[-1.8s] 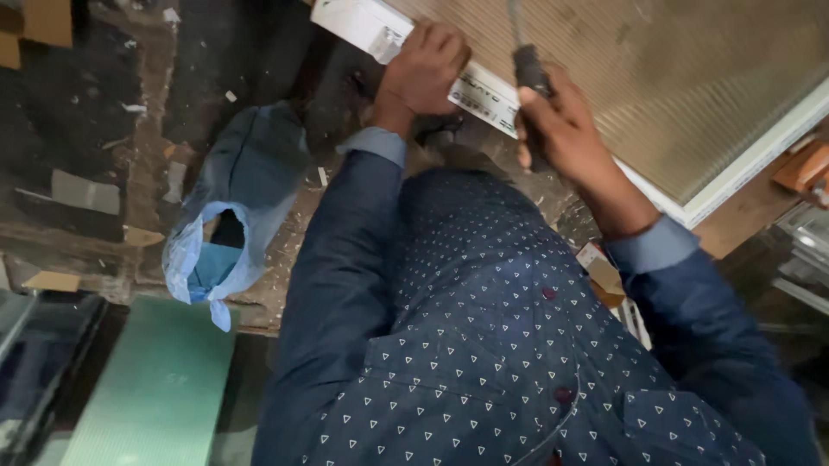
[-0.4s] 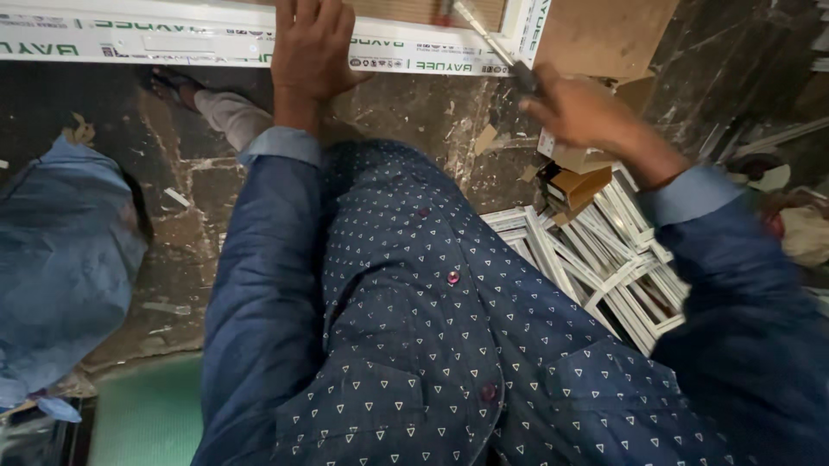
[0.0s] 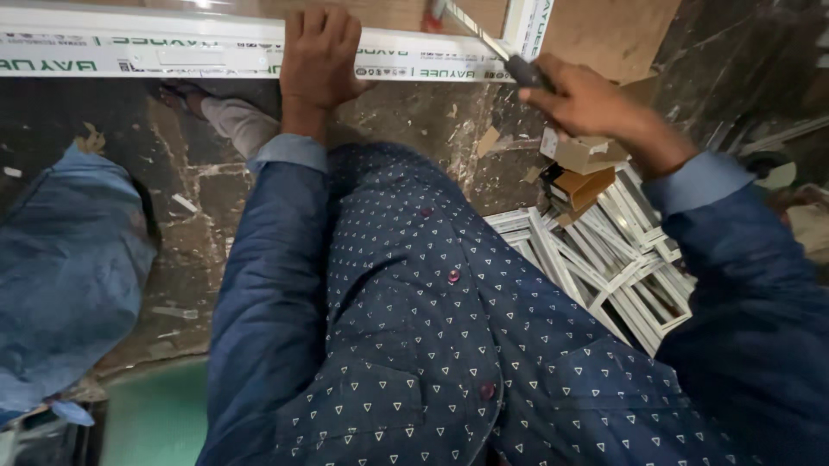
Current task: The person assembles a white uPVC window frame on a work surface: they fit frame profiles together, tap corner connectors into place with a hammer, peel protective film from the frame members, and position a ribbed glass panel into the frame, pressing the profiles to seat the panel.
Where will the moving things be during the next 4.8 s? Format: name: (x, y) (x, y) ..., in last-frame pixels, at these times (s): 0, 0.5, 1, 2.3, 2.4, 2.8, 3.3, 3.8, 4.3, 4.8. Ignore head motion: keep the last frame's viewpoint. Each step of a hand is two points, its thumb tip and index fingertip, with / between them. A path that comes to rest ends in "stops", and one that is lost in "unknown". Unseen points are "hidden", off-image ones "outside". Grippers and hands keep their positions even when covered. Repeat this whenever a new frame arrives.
small red-tipped hammer with black grip: (499, 52) (465, 63) (435, 57) (384, 51) (383, 77) (395, 69) (444, 94) (460, 97) (404, 82) (355, 60)
left hand: (369, 74)/(348, 33) (363, 66)/(345, 35) (333, 67)/(297, 29) (304, 97)/(258, 63) (322, 95)/(273, 60) (296, 93)/(235, 51) (314, 98)/(268, 57) (316, 96)/(274, 58) (314, 98)/(278, 59) (271, 97)/(221, 52)
right hand: (518, 98)/(526, 77) (488, 107)/(493, 96) (464, 95)/(469, 78) (410, 102)/(413, 81) (419, 115)/(425, 98) (425, 113)/(432, 98) (465, 138)/(477, 125) (483, 133)/(500, 116) (425, 125)/(442, 111) (382, 117)/(398, 98)

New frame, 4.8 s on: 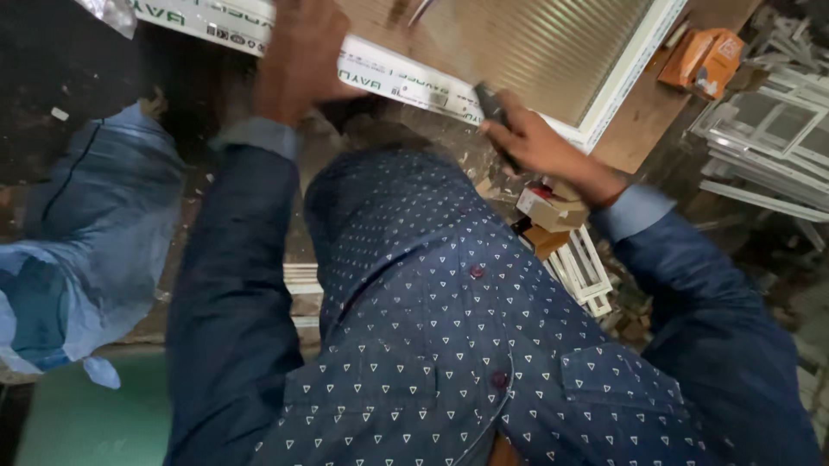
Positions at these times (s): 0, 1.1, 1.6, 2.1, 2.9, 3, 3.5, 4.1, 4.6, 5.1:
small red-tipped hammer with black grip: (471, 75) (450, 54) (425, 42) (407, 37) outside outside outside outside stops
white uPVC window frame with ribbed glass: (460, 19) (460, 19) (460, 19) (460, 19) (460, 19) (460, 19) (460, 19) (460, 19) outside (426, 43)
right hand: (483, 124)/(490, 113) (456, 99)/(461, 77) (437, 85)/(438, 70) (423, 95)/(428, 69) (438, 28)/(451, 1) (426, 18)/outside outside outside (512, 94)/(539, 98) (467, 166)/(477, 165)

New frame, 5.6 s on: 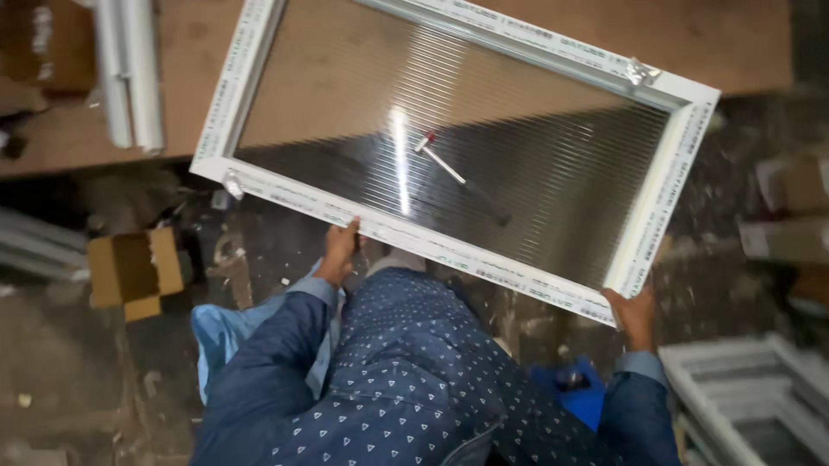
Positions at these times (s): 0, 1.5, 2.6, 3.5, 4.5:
white uPVC window frame with ribbed glass: (456, 140) (469, 188) (384, 135) (415, 77) (407, 62)
left hand: (362, 210)/(363, 213) (401, 303)/(402, 302) (249, 198)/(219, 199) (350, 306)/(334, 328) (256, 244)/(243, 261)
right hand: (600, 282)/(624, 265) (538, 246)/(573, 234) (408, 285)/(410, 294) (542, 103)/(539, 73) (527, 164)/(525, 139)

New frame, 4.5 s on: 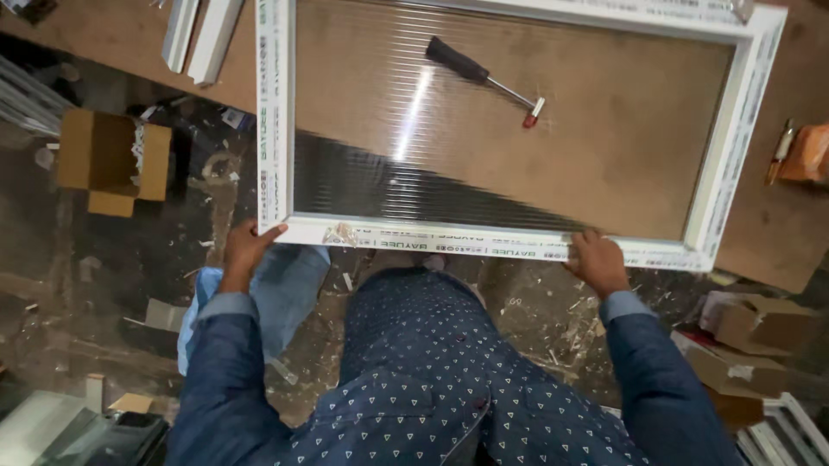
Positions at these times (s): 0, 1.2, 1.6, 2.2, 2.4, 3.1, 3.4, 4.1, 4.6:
white uPVC window frame with ribbed glass: (508, 123) (529, 75) (516, 85) (557, 88) stops
long white glazing bead strip: (181, 31) (181, 31) (181, 31) (181, 31) (181, 31) outside outside (552, 165) (525, 171)
left hand: (285, 228)/(264, 236) (298, 110)/(274, 103) (300, 189)/(283, 195) (284, 88)/(273, 86) (248, 22)/outside (228, 3)/(226, 14) (418, 70)/(399, 51) (464, 132)/(470, 94) (462, 157)/(445, 134)
right hand: (565, 263)/(574, 242) (561, 236)/(573, 204) outside (481, 96)/(484, 84) (485, 149)/(486, 138) (420, 144)/(420, 140) (373, 34)/(391, 10) (657, 223)/(676, 213) (648, 208)/(665, 195)

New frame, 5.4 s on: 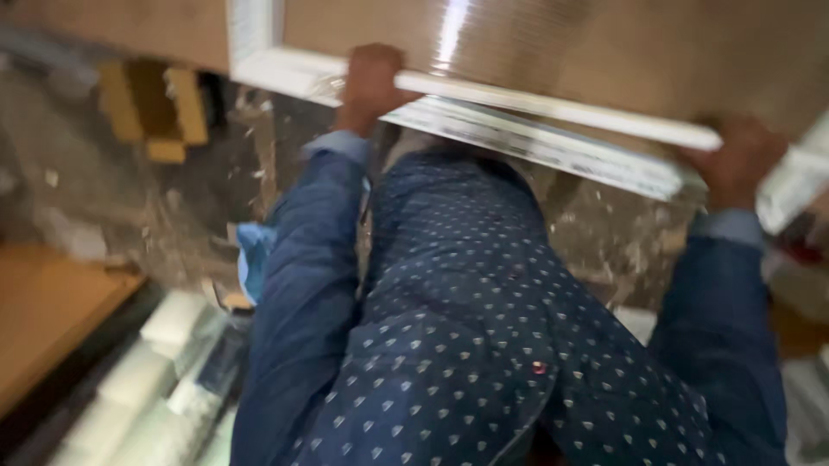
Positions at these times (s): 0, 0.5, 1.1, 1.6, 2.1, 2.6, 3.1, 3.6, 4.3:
long white glazing bead strip: (551, 107) (549, 121) (583, 124) (610, 126) (599, 123) (632, 135) (655, 125) (667, 115) (664, 125)
left hand: (426, 93)/(403, 68) (425, 107)/(386, 81) (409, 103)/(386, 76) (418, 97)/(387, 72) (416, 94)/(384, 66) (388, 100)/(365, 67) (378, 83)/(352, 56) (384, 85)/(350, 68) (377, 87)/(363, 68)
right hand: (675, 149)/(701, 125) (665, 169)/(697, 144) (671, 163)/(705, 139) (666, 143)/(702, 120) (654, 144)/(692, 121) (637, 154)/(674, 139) (625, 151)/(672, 143) (635, 162)/(679, 151) (637, 163)/(681, 152)

